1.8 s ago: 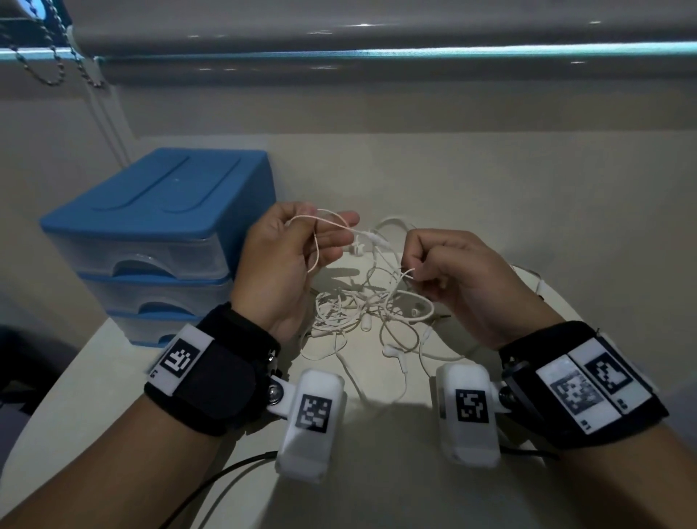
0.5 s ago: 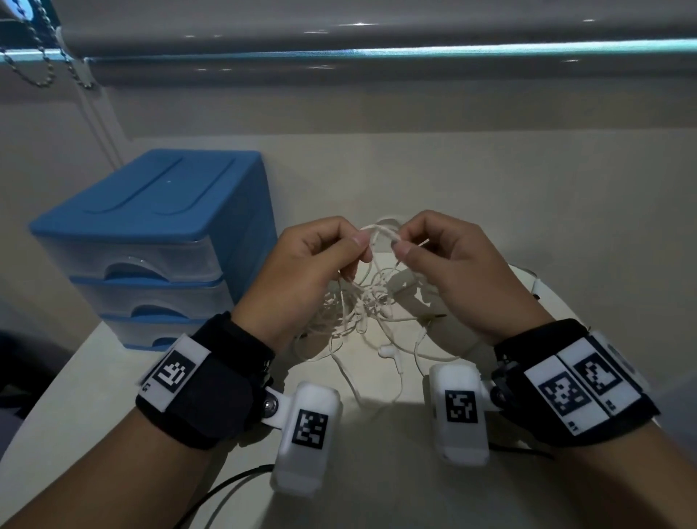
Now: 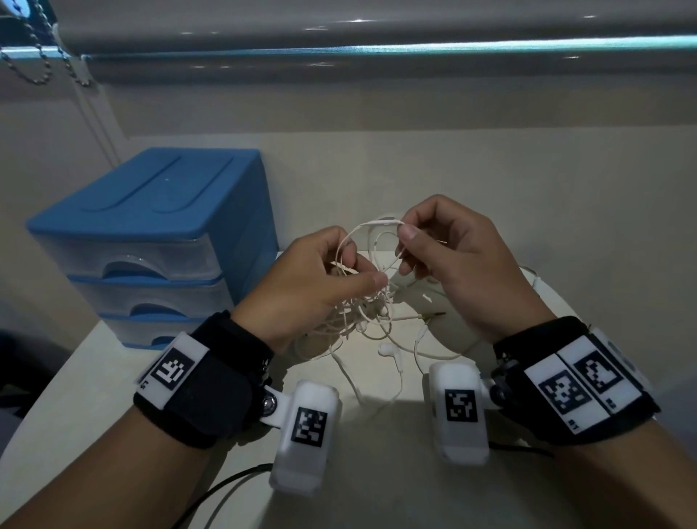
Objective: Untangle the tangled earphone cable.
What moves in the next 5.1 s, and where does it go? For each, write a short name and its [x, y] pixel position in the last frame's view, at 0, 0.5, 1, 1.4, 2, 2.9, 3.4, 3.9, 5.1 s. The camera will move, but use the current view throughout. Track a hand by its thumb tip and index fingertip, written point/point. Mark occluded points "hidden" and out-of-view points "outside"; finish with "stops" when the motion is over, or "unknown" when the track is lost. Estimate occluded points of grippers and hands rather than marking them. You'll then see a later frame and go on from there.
white earphones with inline remote: [370, 265] [358, 261] [362, 265] [362, 259] [367, 264] [368, 271] [371, 272] [368, 269] [350, 270]
left hand: [383, 280]/[349, 270] [366, 263]/[350, 253] [361, 257]/[359, 249] [358, 251]/[364, 244] [357, 260]/[370, 245] [375, 263]/[374, 268] [378, 269]/[374, 271] [360, 239]/[360, 245] [349, 236]/[350, 245]
right hand: [404, 229]/[403, 238] [402, 279]/[396, 290] [394, 269]/[401, 271] [387, 289]/[394, 252] [386, 260]/[389, 262] [380, 264]/[382, 263] [384, 265]/[384, 265] [405, 244]/[390, 266] [370, 273]/[361, 258]

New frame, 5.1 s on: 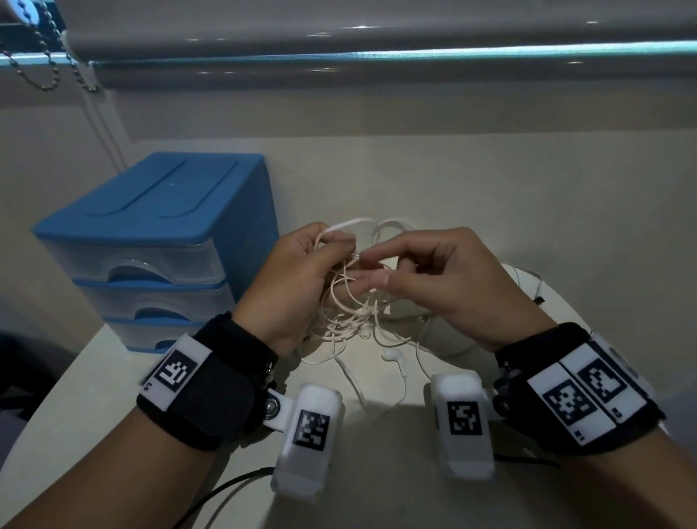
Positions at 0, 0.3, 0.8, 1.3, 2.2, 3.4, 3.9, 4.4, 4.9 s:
white earphones with inline remote: [354, 275] [360, 288] [365, 271] [364, 278] [351, 267] [343, 276] [364, 273] [373, 274] [376, 276]
left hand: [352, 240]/[354, 249] [377, 256]/[371, 266] [347, 229]/[381, 248] [355, 237]/[381, 274] [311, 201]/[362, 226] [307, 201]/[359, 219] [371, 260]/[369, 258] [354, 265]/[363, 263] [360, 266]/[370, 264]
right hand: [374, 278]/[365, 263] [365, 282]/[379, 283] [405, 254]/[396, 254] [403, 265]/[399, 282] [415, 273]/[394, 278] [367, 309]/[368, 299] [390, 255]/[386, 250] [434, 248]/[430, 251] [415, 227]/[394, 252]

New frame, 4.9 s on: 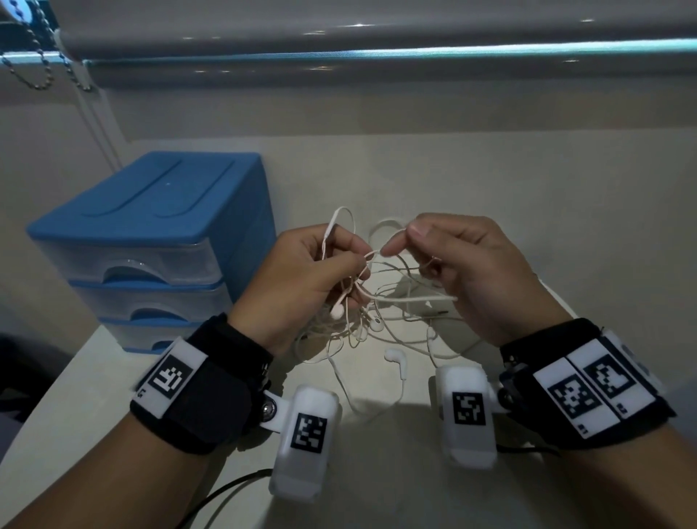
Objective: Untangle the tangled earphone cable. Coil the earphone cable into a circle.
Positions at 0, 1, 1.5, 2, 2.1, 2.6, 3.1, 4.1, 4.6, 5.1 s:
white earphones with inline remote: [372, 275] [391, 269] [394, 272] [385, 285] [381, 286] [367, 286] [355, 278] [401, 106] outside outside
left hand: [357, 265]/[367, 263] [358, 264]/[366, 266] [365, 273]/[372, 269] [356, 231]/[377, 264] [351, 229]/[375, 261] [337, 216]/[381, 234] [343, 204]/[388, 202] outside outside unknown
right hand: [412, 226]/[391, 251] [458, 201]/[454, 220] [479, 196]/[477, 211] [407, 242]/[402, 252] [411, 240]/[405, 243] [386, 250]/[391, 250] [354, 269]/[363, 282] [464, 57]/[442, 23] [476, 121]/[475, 174] [564, 114]/[556, 147]

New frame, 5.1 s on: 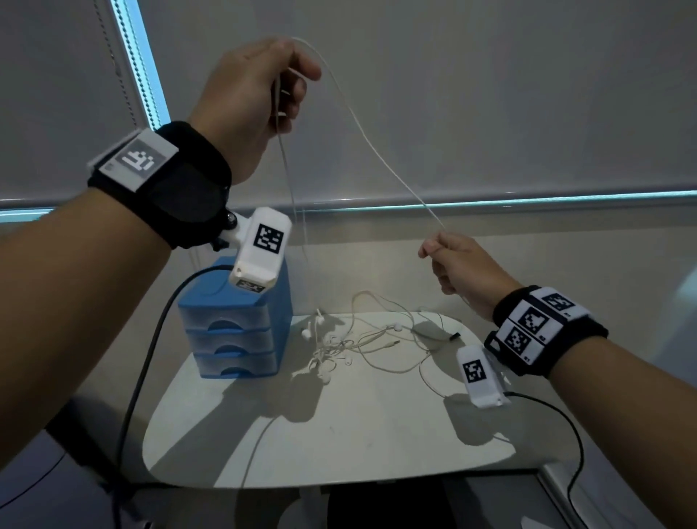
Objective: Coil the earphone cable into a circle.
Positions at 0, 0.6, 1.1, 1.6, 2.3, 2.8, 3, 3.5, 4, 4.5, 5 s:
white earphones with inline remote: [354, 185] [375, 212] [382, 232] [405, 234] [437, 243] [458, 237] [446, 219] [449, 190] [443, 189] [407, 266] [382, 318]
white tangled earphones: [332, 354] [332, 354] [332, 354] [332, 354] [332, 354] [412, 371] [400, 362] [331, 345] [330, 359] [330, 365] [330, 365]
left hand: [285, 56]/[312, 79] [358, 48]/[385, 69] [327, 75]/[353, 103] [317, 156]/[334, 175] [368, 277]/[368, 263] [406, 397]/[416, 369] [390, 367]/[387, 361] [334, 332]/[332, 328] [339, 353]/[330, 346] [384, 329]/[378, 310] [361, 314]/[362, 318]
right hand: [428, 243]/[424, 258] [343, 258]/[338, 281] [377, 275]/[364, 292] [404, 242]/[387, 255] [441, 194]/[430, 221] [466, 180]/[460, 187] [473, 164]/[468, 165] [486, 111]/[477, 115] [471, 93]/[458, 97] [394, 209]/[396, 214] [413, 258]/[410, 269]

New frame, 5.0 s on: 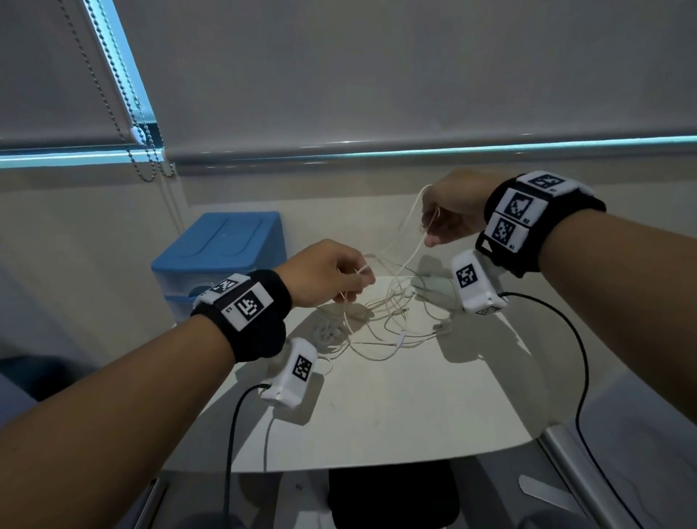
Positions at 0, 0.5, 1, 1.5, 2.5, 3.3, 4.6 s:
white earphones with inline remote: [392, 284] [395, 296] [416, 301] [372, 306] stops
white tangled earphones: [329, 336] [329, 336] [329, 336] [340, 335] [324, 351] [339, 312] [332, 267]
left hand: [367, 279]/[368, 284] [341, 257]/[353, 233] [360, 318]/[365, 299] [343, 350]/[352, 341] [319, 370]/[332, 332] [347, 286]/[356, 292] [334, 261]/[342, 252]
right hand: [429, 214]/[425, 227] [423, 267]/[420, 278] [465, 272]/[466, 276] [428, 304]/[435, 311] [433, 368]/[425, 362] [357, 336]/[359, 347] [362, 257]/[362, 241]

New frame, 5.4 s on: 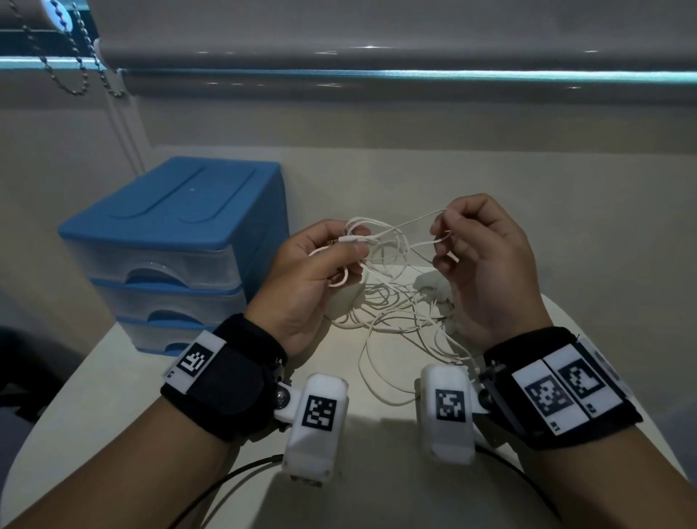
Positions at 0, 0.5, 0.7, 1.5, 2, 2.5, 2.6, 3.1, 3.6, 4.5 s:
white tangled earphones: [376, 245] [383, 250] [388, 252] [386, 251] [386, 244] [377, 247] [377, 246] [378, 263] [378, 297] [372, 287]
left hand: [364, 252]/[369, 239] [374, 268]/[376, 251] [362, 267]/[366, 255] [365, 236]/[366, 241] [356, 234]/[359, 227] [354, 229]/[356, 225] [355, 228]/[354, 225] [371, 244]/[366, 229] [357, 246]/[369, 237] [367, 240]/[375, 251]
right hand: [445, 221]/[450, 222] [459, 208]/[462, 209] [473, 199]/[476, 204] [456, 229]/[456, 201] [460, 262]/[471, 205] [404, 263]/[406, 253] [406, 262]/[406, 251] [400, 265]/[398, 249] [392, 266]/[382, 266] [405, 243]/[407, 256]

